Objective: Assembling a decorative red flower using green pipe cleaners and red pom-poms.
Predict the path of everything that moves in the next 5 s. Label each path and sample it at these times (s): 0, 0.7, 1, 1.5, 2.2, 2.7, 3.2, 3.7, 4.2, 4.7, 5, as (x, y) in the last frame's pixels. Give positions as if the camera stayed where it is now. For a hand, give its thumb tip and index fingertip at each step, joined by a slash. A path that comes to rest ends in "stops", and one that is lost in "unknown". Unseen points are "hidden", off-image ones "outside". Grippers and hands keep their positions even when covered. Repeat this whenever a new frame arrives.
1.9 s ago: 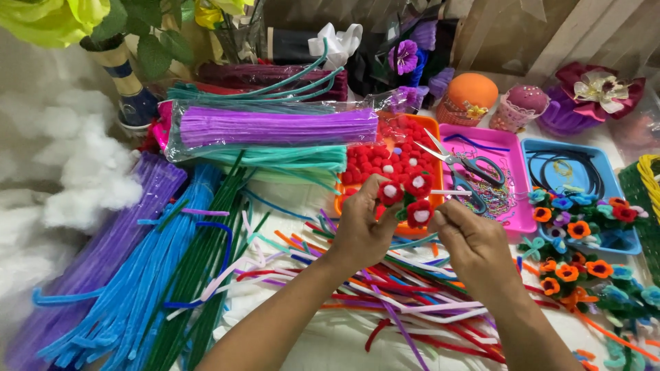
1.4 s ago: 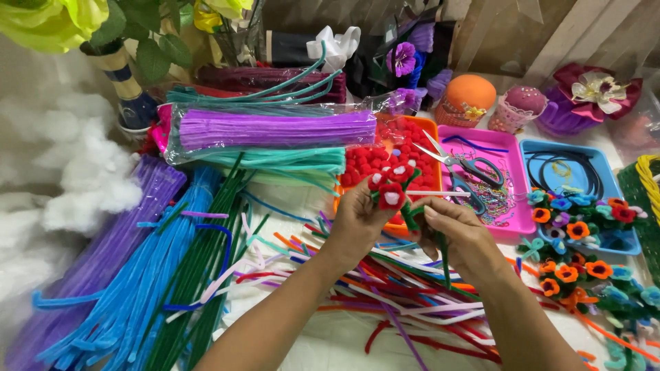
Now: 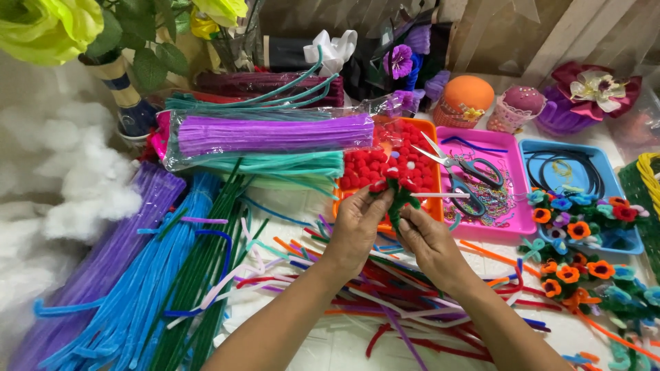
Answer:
red pipe-cleaner flower bunch with green stem: (397, 193) (415, 195) (425, 210) (426, 219) (421, 215) (418, 223) (404, 203) (408, 209) (401, 223) (413, 207) (407, 206)
left hand: (394, 193)/(400, 185) (412, 213)/(413, 203) (426, 228)/(421, 210) (419, 229)/(427, 218) (404, 222)/(414, 215) (413, 235)/(418, 220) (402, 214)/(406, 196) (396, 220)/(402, 207) (402, 239)/(408, 215) (404, 221)/(411, 207) (413, 224)/(418, 218)
right hand: (401, 222)/(389, 231) (438, 205)/(432, 174) (432, 215)/(431, 184) (436, 211)/(423, 196) (431, 213)/(420, 192) (428, 224)/(411, 198) (405, 225)/(394, 205) (420, 221)/(414, 189) (410, 231)/(401, 214) (421, 217)/(420, 204) (417, 218)/(420, 204)

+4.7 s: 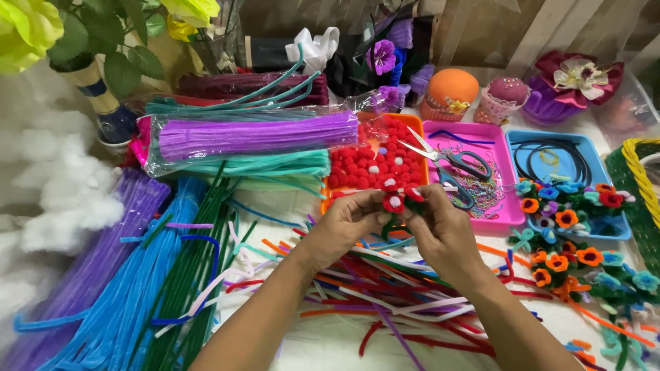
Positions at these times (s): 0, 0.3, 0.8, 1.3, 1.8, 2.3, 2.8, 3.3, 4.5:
red pipe-cleaner flower bunch with green stem: (398, 203) (393, 202) (374, 186) (373, 194) (364, 192) (362, 195) (364, 194) (368, 199) (390, 185)
left hand: (390, 217)/(396, 203) (399, 220)/(403, 214) (383, 207)/(387, 194) (387, 222)/(388, 194) (395, 221)/(390, 195) (375, 206)/(373, 201) (392, 207)/(386, 195) (389, 218)/(394, 207) (393, 212)/(393, 195)
right hand: (406, 213)/(406, 199) (403, 213)/(406, 200) (399, 229)/(399, 228) (409, 221)/(406, 228) (395, 213)/(392, 236) (384, 235)/(390, 246) (391, 218)/(385, 236) (413, 213)/(407, 228) (397, 218)/(390, 228)

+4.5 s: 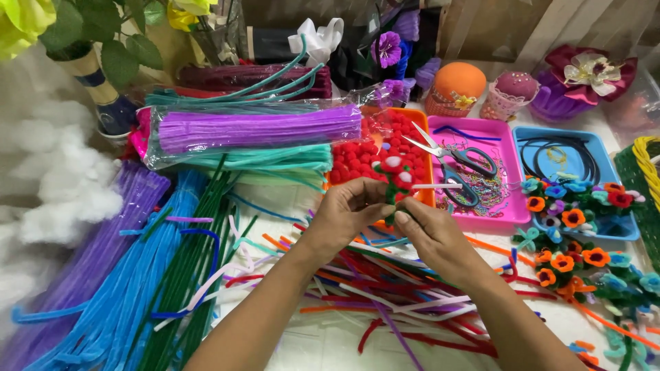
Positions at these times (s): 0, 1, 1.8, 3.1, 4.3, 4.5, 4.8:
red pipe-cleaner flower bunch with green stem: (394, 181) (381, 181) (376, 180) (367, 189) (366, 193) (373, 198) (379, 203)
left hand: (396, 209)/(397, 192) (397, 202)/(396, 188) (394, 211)/(389, 186) (391, 198)/(388, 186) (387, 190)/(382, 204) (386, 199)/(374, 220) (413, 230)/(402, 222)
right hand: (400, 215)/(393, 225) (397, 210)/(394, 217) (401, 211)/(394, 221) (391, 225)/(394, 239) (384, 222)/(375, 228) (410, 219)/(409, 225) (417, 206)/(414, 223)

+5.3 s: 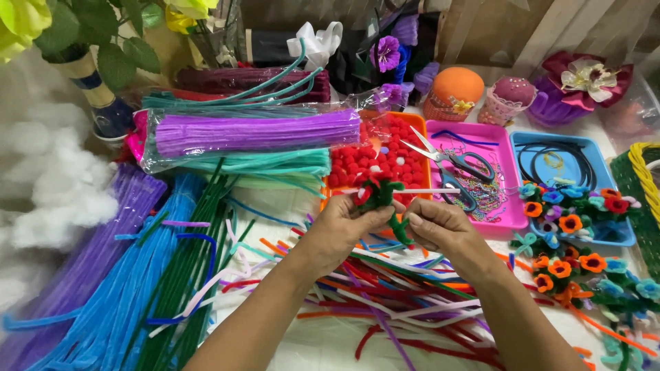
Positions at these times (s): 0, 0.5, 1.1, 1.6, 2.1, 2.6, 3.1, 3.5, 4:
red pipe-cleaner flower bunch with green stem: (381, 196) (375, 197) (384, 212) (370, 193) (368, 193) (380, 205) (375, 199) (375, 202) (371, 195)
left hand: (397, 211)/(401, 198) (399, 212)/(388, 191) (392, 221)/(393, 208) (389, 206)/(383, 191) (393, 205)/(383, 188) (401, 214)/(396, 205) (403, 214)/(398, 200) (401, 214)/(395, 203) (395, 208)/(391, 198)
right hand: (412, 215)/(405, 231) (401, 213)/(396, 222) (411, 220)/(413, 230) (439, 196)/(435, 190) (409, 214)/(401, 199) (415, 215)/(408, 216) (409, 215)/(401, 215) (406, 215)/(403, 212) (412, 207)/(415, 193)

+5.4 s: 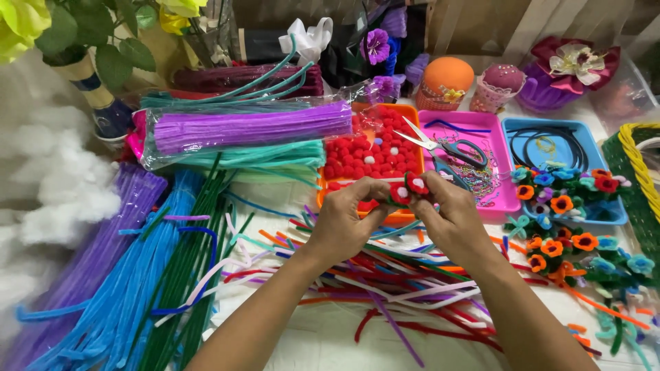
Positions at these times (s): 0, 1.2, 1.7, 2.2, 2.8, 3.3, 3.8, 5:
red pipe-cleaner flower bunch with green stem: (407, 190) (403, 192) (407, 186) (399, 213) (385, 217) (396, 206) (407, 223) (410, 219)
left hand: (395, 208)/(397, 194) (391, 202)/(399, 188) (389, 199)/(407, 185) (396, 214)/(397, 199) (387, 209)/(397, 203) (389, 218)/(386, 200) (398, 226)/(400, 214) (394, 228)/(400, 221)
right hand: (416, 199)/(409, 196) (402, 208)/(401, 189) (411, 198)/(413, 185) (411, 225)/(405, 206) (386, 232)/(383, 224) (397, 217)/(399, 204) (411, 222)/(395, 204) (411, 211)/(405, 199)

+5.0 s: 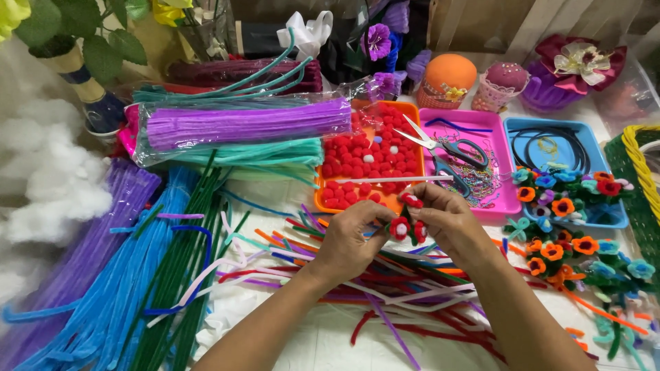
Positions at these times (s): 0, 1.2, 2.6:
red pipe-cleaner flower bunch with green stem: (408, 220) (375, 193) (354, 187)
left hand: (392, 229)/(398, 221) (378, 202)/(374, 189) (380, 199)/(374, 184)
right hand: (410, 211)/(404, 199) (409, 202)/(394, 204) (449, 174)/(462, 154)

